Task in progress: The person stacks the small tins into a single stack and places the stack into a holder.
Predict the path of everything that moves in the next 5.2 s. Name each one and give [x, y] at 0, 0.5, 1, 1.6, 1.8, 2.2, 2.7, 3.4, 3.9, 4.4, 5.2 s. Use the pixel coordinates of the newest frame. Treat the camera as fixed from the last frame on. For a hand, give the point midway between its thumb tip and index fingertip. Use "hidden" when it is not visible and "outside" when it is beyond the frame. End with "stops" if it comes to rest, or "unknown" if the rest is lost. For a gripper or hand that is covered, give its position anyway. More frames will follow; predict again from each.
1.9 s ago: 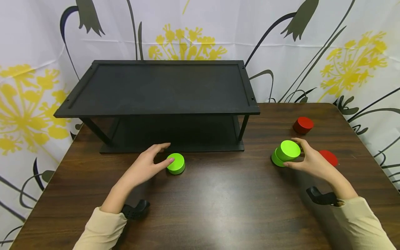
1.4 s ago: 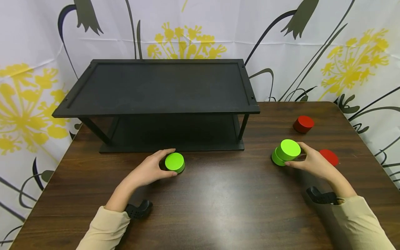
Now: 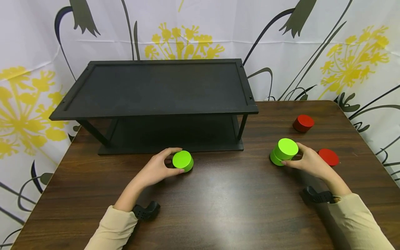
green round tin: [182, 161] [186, 159] [189, 158] [191, 155] [191, 154] [190, 153] [190, 150] [194, 148] [197, 146] [208, 148] [213, 150]
stack of two green tins: [284, 152] [280, 151] [271, 151] [257, 152] [252, 152] [243, 154] [232, 156] [217, 159] [214, 159] [213, 166] [213, 166]
left hand: [175, 160] [178, 158] [182, 156] [184, 154] [184, 154] [183, 152] [183, 149] [186, 147] [189, 146] [199, 148] [205, 148]
right hand: [275, 153] [272, 153] [263, 152] [250, 153] [245, 154] [236, 155] [226, 157] [212, 160] [208, 160] stops

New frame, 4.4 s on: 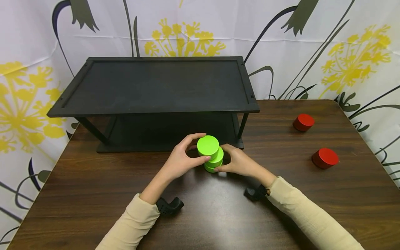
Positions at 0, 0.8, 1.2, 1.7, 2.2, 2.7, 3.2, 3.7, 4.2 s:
left hand: [200, 146] [205, 147] [204, 147] [206, 147] [204, 149] [200, 154] [200, 156] stops
right hand: [207, 159] [207, 160] [207, 160] [207, 160] [207, 159] [207, 160] [214, 157] [241, 145] [276, 134]

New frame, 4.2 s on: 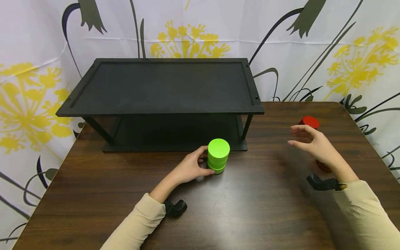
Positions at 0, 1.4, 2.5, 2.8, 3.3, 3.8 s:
red round tin: [323, 167] [323, 167] [328, 160] [326, 159] [321, 149] [307, 140]
right hand: [281, 136] [317, 152] [320, 159] [320, 158] [315, 149] [303, 142]

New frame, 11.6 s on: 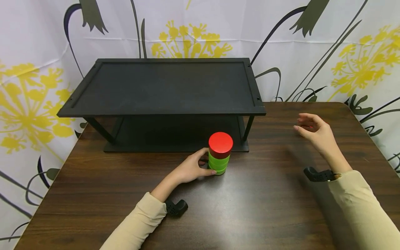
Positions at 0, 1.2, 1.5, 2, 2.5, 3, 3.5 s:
right hand: [286, 121] [308, 125] stops

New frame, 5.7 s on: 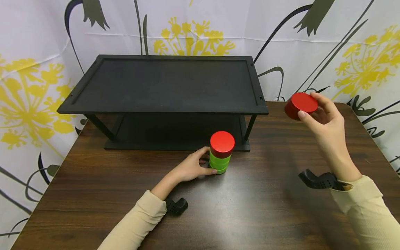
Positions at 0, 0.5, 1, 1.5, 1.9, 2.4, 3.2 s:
red round tin: [301, 106] [292, 109] [290, 110] [278, 114] [260, 121] [242, 127] [227, 135]
right hand: [295, 105] [286, 107] [284, 108] [272, 112] [255, 118] [236, 124] [222, 132]

